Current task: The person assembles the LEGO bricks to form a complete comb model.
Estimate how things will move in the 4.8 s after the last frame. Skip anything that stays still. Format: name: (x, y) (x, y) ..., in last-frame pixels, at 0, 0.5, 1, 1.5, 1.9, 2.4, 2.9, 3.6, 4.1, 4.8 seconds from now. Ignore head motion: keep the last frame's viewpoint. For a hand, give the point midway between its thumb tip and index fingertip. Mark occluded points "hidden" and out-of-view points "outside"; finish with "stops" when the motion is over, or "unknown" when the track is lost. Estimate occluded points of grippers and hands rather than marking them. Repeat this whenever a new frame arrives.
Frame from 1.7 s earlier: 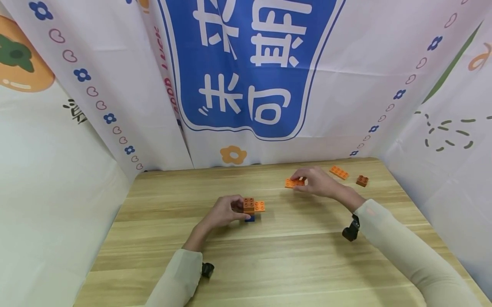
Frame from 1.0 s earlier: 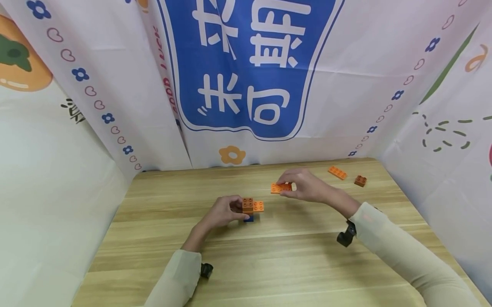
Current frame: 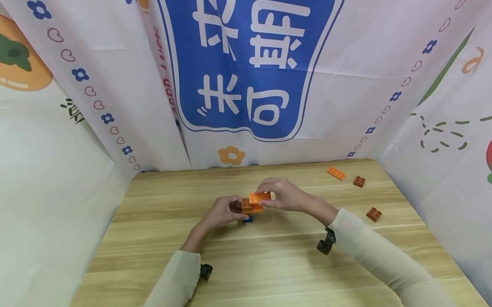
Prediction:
right hand: (251, 200) (245, 203) (241, 203) (240, 202) (239, 203) (239, 203) (239, 202) (255, 201) (278, 198) (310, 200)

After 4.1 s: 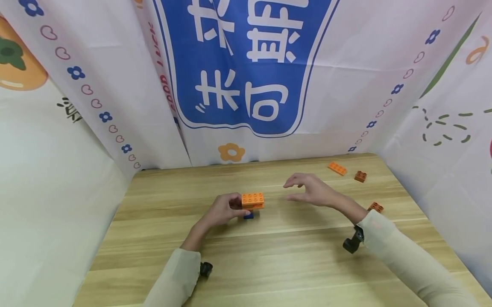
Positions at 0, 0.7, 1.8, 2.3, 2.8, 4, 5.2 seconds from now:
brown 2x2 LEGO brick: (376, 207) (376, 207) (376, 207) (376, 207) (375, 209) (366, 204) (331, 197)
right hand: (278, 194) (310, 196) (347, 202) (359, 207) (365, 211) (357, 205) (322, 199)

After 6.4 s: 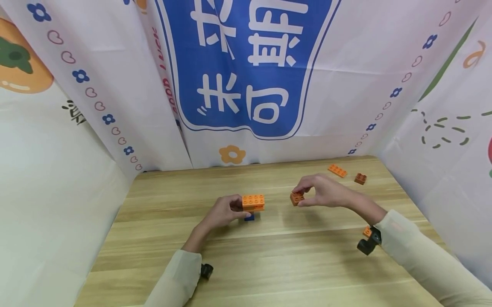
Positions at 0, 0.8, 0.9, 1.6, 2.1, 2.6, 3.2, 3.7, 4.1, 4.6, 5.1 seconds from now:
brown 2x2 LEGO brick: (297, 198) (269, 196) (265, 196) (251, 195) (248, 196) stops
right hand: (288, 200) (260, 199) (257, 199) (242, 198) (238, 199) (239, 197) (239, 198) (239, 198) (239, 198) (240, 198) (254, 196)

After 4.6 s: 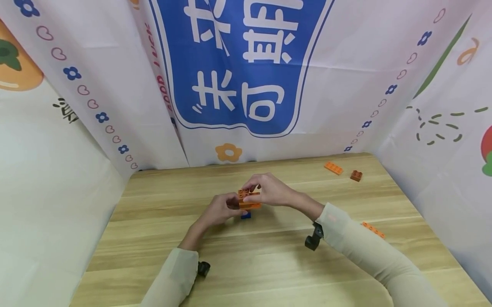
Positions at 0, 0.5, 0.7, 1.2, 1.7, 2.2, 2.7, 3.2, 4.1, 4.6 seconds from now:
right hand: (236, 196) (250, 194) (259, 193) (285, 195) (311, 200) (333, 212) (347, 220) (357, 227) stops

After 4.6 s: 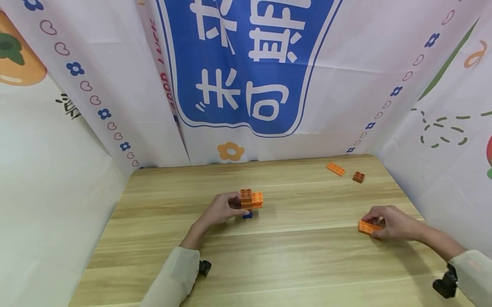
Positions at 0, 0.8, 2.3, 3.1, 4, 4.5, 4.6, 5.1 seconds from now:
orange 2x4 LEGO plate: (371, 229) (355, 218) (324, 201) (299, 196) (274, 190) (262, 191) (260, 191) (253, 190)
right hand: (358, 227) (344, 218) (314, 202) (289, 198) (264, 192) (252, 192) (250, 192) (243, 193)

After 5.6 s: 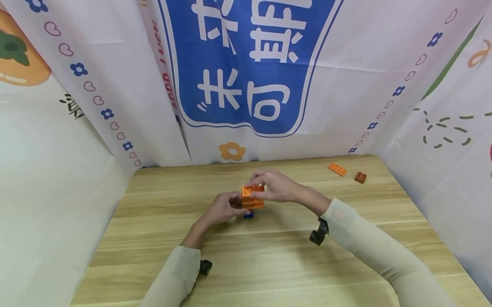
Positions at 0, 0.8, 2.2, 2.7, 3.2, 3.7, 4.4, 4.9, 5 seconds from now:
right hand: (241, 192) (240, 192) (240, 192) (246, 192) (263, 191) (279, 191) (304, 187) (322, 184) (325, 184)

